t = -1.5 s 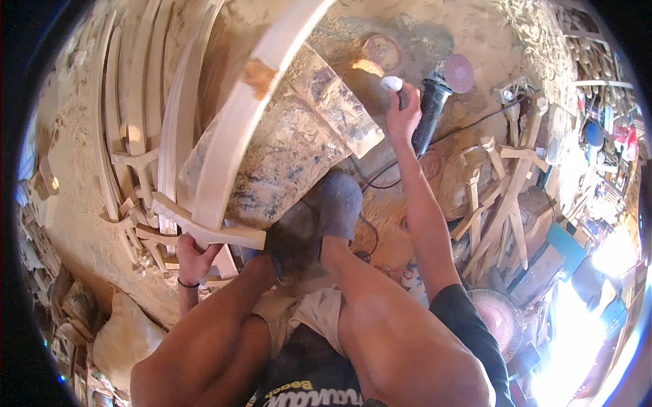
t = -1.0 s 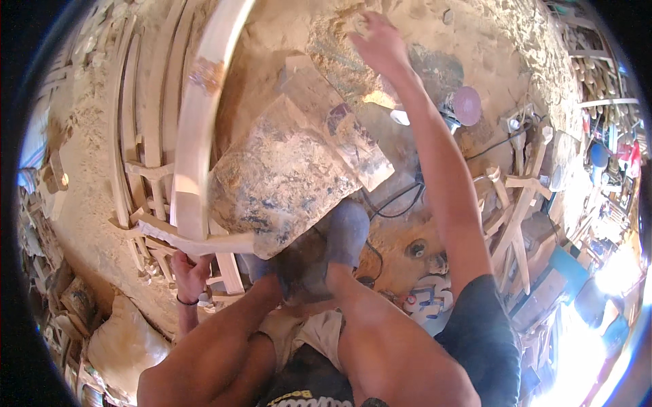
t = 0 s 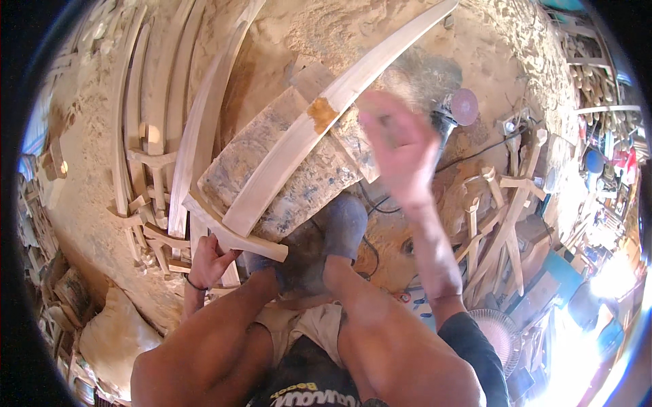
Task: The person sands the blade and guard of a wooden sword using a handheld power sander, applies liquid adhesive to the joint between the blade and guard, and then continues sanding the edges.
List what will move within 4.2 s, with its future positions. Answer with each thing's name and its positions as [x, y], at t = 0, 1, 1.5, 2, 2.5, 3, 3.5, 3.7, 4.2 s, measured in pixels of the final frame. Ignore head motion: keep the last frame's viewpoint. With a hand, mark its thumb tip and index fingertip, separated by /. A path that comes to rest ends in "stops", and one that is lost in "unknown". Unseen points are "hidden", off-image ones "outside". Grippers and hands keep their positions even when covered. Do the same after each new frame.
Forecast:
wooden sword with crossguard: [297, 140] [295, 146] [295, 146] [292, 150] [286, 162] [290, 157] [292, 158] [287, 161] [285, 163]
small white glue bottle: [395, 119] [395, 119] [395, 119] [395, 119] [395, 119] [395, 119] [426, 135] [365, 192] [314, 213]
left hand: [238, 248]/[232, 239] [235, 245]/[227, 239] [234, 243]/[226, 236] [236, 249]/[229, 240] [252, 240]/[250, 226] [256, 245]/[255, 232] [270, 241]/[263, 225] [262, 237]/[260, 223] [261, 238]/[257, 226]
right hand: [365, 115]/[370, 92] [324, 163]/[324, 96] [316, 172]/[318, 108] [341, 140]/[379, 76] [283, 229]/[277, 169] [409, 153]/[418, 145] [418, 129]/[421, 124] [358, 192]/[366, 173] [303, 218]/[317, 206]

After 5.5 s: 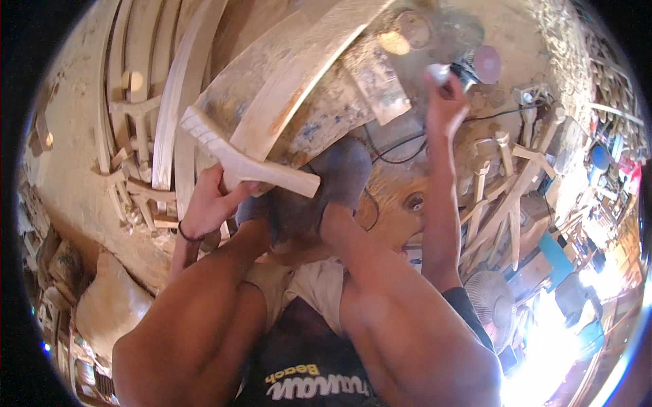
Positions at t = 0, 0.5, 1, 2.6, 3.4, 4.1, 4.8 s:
wooden sword with crossguard: [288, 86] [246, 48] [294, 41] [316, 30] [315, 52] [305, 61] [316, 47]
small white glue bottle: [438, 74] [417, 73] stops
left hand: [253, 182]/[251, 171] [230, 160]/[227, 152] [262, 146]/[258, 137] [243, 139]/[240, 138] [268, 144]/[264, 133] [270, 140]/[267, 130] [270, 142]/[270, 132]
right hand: [428, 73]/[438, 69] [438, 66]/[448, 42] [379, 24]/[374, 15] [297, 150]/[292, 58] [311, 133]/[308, 60] [302, 127]/[304, 55] [339, 80]/[358, 25]

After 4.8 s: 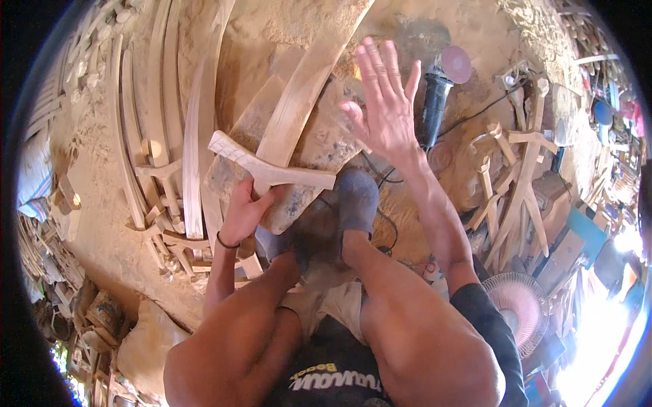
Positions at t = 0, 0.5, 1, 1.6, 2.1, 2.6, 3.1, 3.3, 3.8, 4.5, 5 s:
wooden sword with crossguard: [298, 98] [290, 104] [218, 96] hidden [73, 210] [304, 159] [301, 168] [295, 177] [296, 177] [299, 170] [299, 175]
angle grinder with sanding disc: [434, 102] [434, 102] [448, 112] outside [615, 313] [445, 335] [322, 308] [344, 299] [345, 299] [374, 293] [398, 269]
left hand: [280, 186]/[278, 178] [252, 202]/[245, 186] [208, 195]/[203, 192] [100, 312]/[87, 271] [140, 266]/[119, 246] [264, 230]/[255, 218] [271, 227]/[263, 221] [269, 227]/[263, 223] [269, 232]/[262, 224] stops
right hand: [319, 125]/[321, 74] [443, 91]/[453, 93] [437, 97]/[432, 96] outside unknown

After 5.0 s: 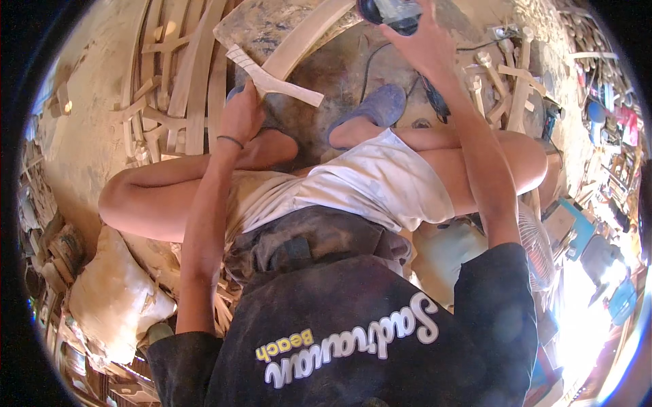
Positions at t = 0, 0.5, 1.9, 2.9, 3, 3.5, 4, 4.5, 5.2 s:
wooden sword with crossguard: [302, 41] [296, 38] [283, 47] [285, 46] [292, 44] [285, 45] [285, 39] [286, 42] [284, 37]
angle grinder with sanding disc: [401, 18] [334, 66] [345, 31] [399, 11] [412, 13] [399, 6] [322, 62] [415, 22] [329, 57]
left hand: [255, 98]/[252, 83] [252, 101]/[254, 83] [227, 106]/[221, 85] [227, 107]/[220, 87] [229, 105]/[223, 82] [225, 107]/[221, 88] [222, 108]/[217, 103] [218, 111]/[213, 106] [218, 116]/[214, 112]
right hand: [382, 32]/[414, 8] [330, 84]/[341, 37] [338, 45]/[363, 15] [382, 22]/[419, 6] [390, 21]/[425, 8] [384, 17]/[424, 2] [322, 75]/[347, 36] [390, 27]/[430, 13] [324, 80]/[350, 40]

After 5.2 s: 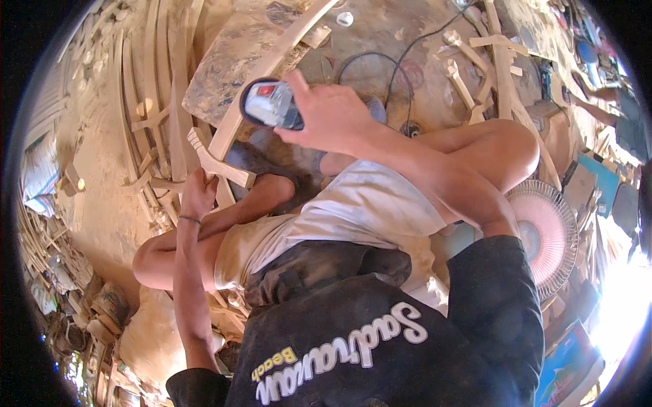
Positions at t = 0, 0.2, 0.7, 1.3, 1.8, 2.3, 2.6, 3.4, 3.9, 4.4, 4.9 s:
wooden sword with crossguard: [250, 86] [251, 89] [250, 92] [257, 82] [249, 80] [255, 78] [254, 82] [264, 65] [258, 53] [244, 70] [242, 77]
angle grinder with sanding disc: [281, 107] [289, 99] [330, 49] [364, 23] [279, 104] [324, 28] [301, 60] [361, 17] [394, 16] [319, 45] [266, 59]
left hand: [215, 176]/[211, 172] [216, 175]/[210, 172] [220, 180]/[217, 181] [229, 179]/[221, 176] [223, 179]/[218, 182] [226, 179]/[220, 181] [224, 180]/[219, 181] [219, 164]/[211, 150] [227, 158]/[220, 155] [227, 155]/[226, 166] [226, 154]/[225, 164]
right hand: [283, 130]/[296, 82] [293, 118]/[308, 73] [317, 70]/[353, 32] [339, 33]/[374, 6] [279, 131]/[290, 79] [312, 49]/[345, 16] [298, 76]/[332, 34] [347, 24]/[390, 6] [363, 11]/outside [305, 63]/[324, 14] [270, 75]/[277, 35]

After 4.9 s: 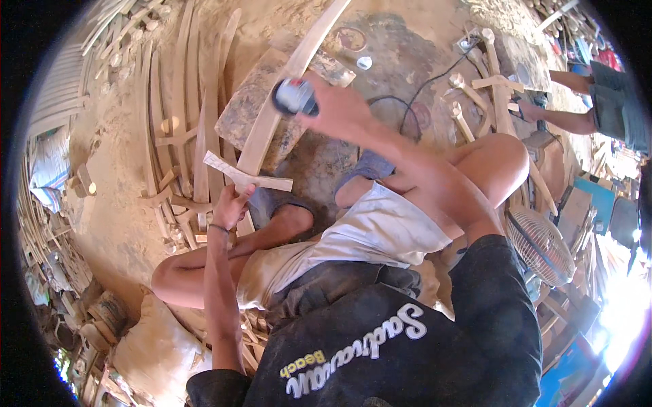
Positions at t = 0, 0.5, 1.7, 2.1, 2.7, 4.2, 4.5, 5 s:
wooden sword with crossguard: [272, 112] [264, 117] [277, 118] [273, 101] [301, 99] [313, 86] [294, 104] [295, 104]
angle grinder with sanding disc: [302, 100] [316, 88] [299, 123] [385, 56] [411, 78] [415, 80] [401, 85] [398, 81]
left hand: [253, 182]/[251, 191] [236, 194]/[227, 197] [233, 196]/[221, 209] [207, 185]/[214, 181] [285, 137]/[285, 132] [271, 142]/[268, 137] stops
right hand: [305, 116]/[312, 79] [314, 105]/[333, 67] [304, 139]/[311, 97] [373, 64]/[402, 41] [393, 73]/[429, 60] [385, 68]/[415, 62] stops

